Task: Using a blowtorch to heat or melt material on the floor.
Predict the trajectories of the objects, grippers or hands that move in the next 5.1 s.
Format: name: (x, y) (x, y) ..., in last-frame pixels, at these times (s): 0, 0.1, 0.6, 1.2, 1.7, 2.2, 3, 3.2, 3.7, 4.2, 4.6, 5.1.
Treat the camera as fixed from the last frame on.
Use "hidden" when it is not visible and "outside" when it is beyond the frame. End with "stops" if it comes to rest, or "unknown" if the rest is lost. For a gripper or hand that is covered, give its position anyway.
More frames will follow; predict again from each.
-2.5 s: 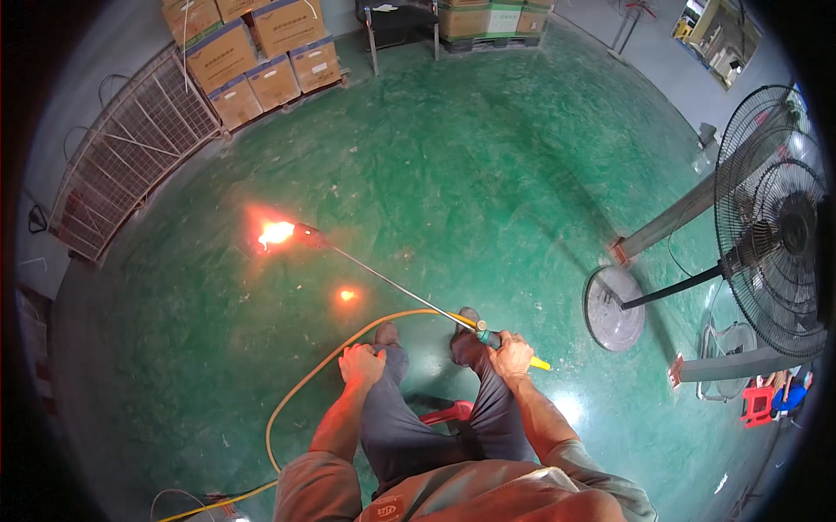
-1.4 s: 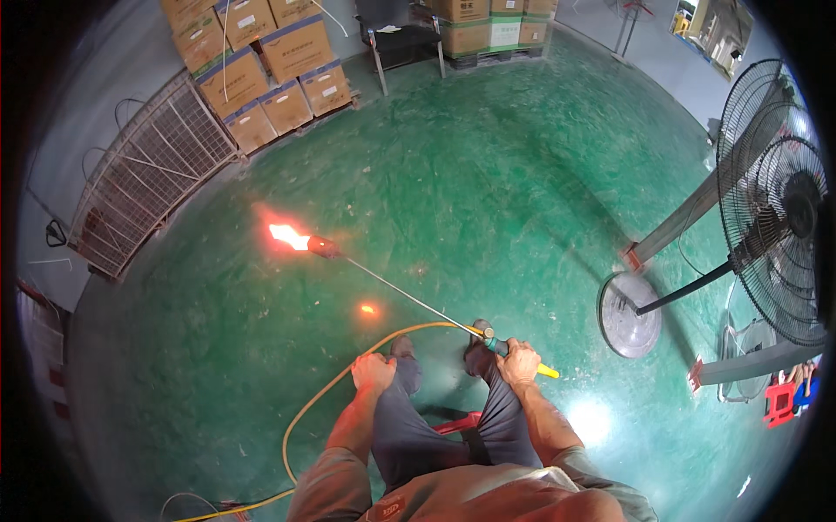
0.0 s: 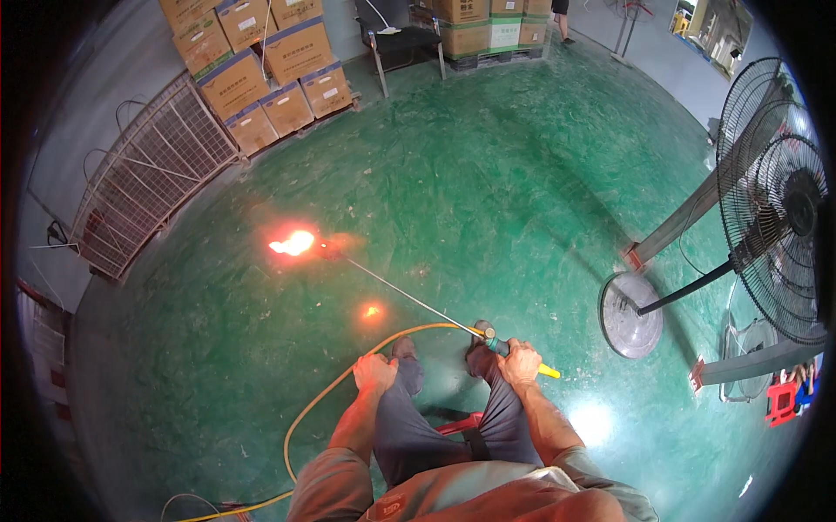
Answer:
long gas blowtorch with yellow handle: (423, 304) (423, 304) (423, 305) (424, 306) (424, 306) (425, 306) (438, 313) stops

